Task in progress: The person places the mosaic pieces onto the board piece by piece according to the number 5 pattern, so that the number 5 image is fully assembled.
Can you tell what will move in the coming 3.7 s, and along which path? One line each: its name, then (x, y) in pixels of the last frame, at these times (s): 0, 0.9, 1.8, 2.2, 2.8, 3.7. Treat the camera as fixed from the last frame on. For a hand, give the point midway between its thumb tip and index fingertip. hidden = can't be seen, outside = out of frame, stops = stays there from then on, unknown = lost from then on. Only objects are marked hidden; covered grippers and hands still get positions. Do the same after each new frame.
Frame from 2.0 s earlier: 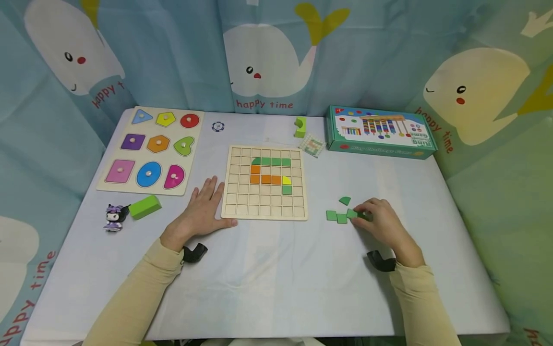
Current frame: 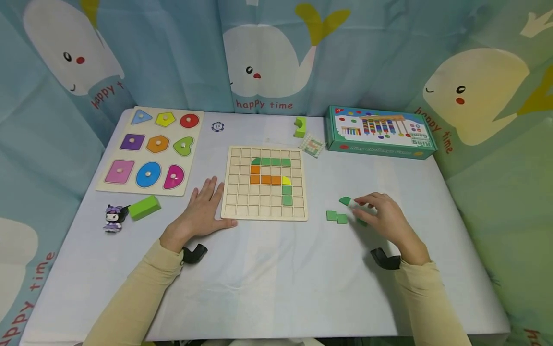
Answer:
green square mosaic tile: (361, 220) (363, 219) (289, 207) (276, 209) stops
right hand: (364, 208) (376, 223) (302, 210) (287, 211) (298, 209) (392, 227)

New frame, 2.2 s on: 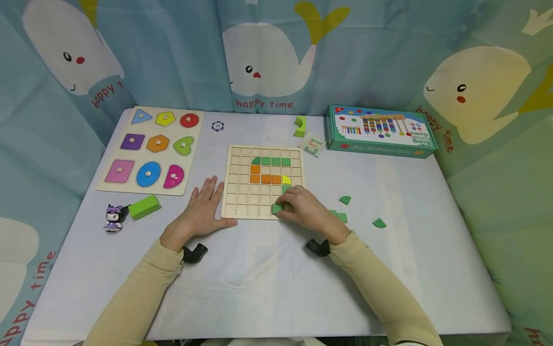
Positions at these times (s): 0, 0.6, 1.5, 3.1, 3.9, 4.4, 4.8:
green quarter-circle mosaic tile: (378, 223) (378, 223) (379, 222) (372, 213) (293, 207) (288, 209) (288, 209)
right hand: (287, 211) (298, 208) (392, 227) (381, 216) (305, 210) (301, 213) (300, 210)

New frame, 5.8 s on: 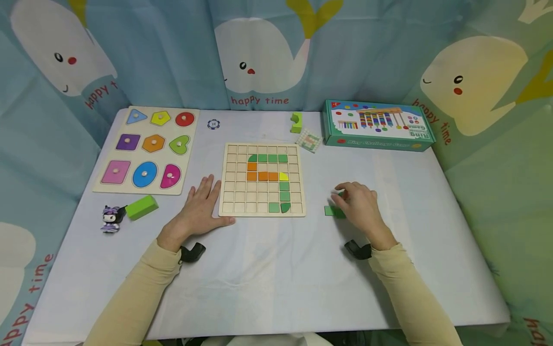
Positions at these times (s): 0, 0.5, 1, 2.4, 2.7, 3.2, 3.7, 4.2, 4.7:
green square mosaic tile: (328, 210) (328, 210) (329, 209) (263, 207) stops
green quarter-circle mosaic tile: (342, 195) (342, 195) (342, 195) (342, 195) (342, 195) (343, 195) (339, 191) (288, 193) (255, 202)
right hand: (343, 193) (355, 198) (340, 211) (280, 205) (318, 196) (358, 198) (351, 195) (301, 196) (269, 204)

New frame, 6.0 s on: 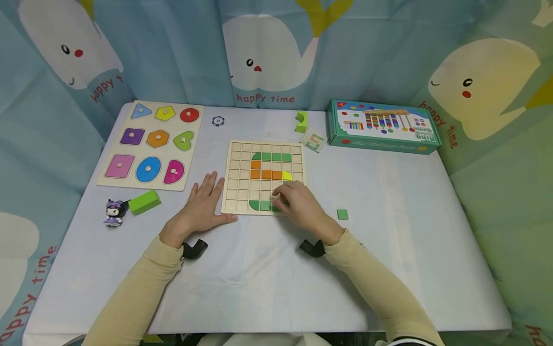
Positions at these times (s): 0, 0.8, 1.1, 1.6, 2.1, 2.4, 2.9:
green square mosaic tile: (342, 214) (343, 213) (329, 208) (275, 198) (256, 194) stops
right hand: (285, 201) (354, 215) (339, 210) (285, 199) (265, 196) (264, 196) (274, 188)

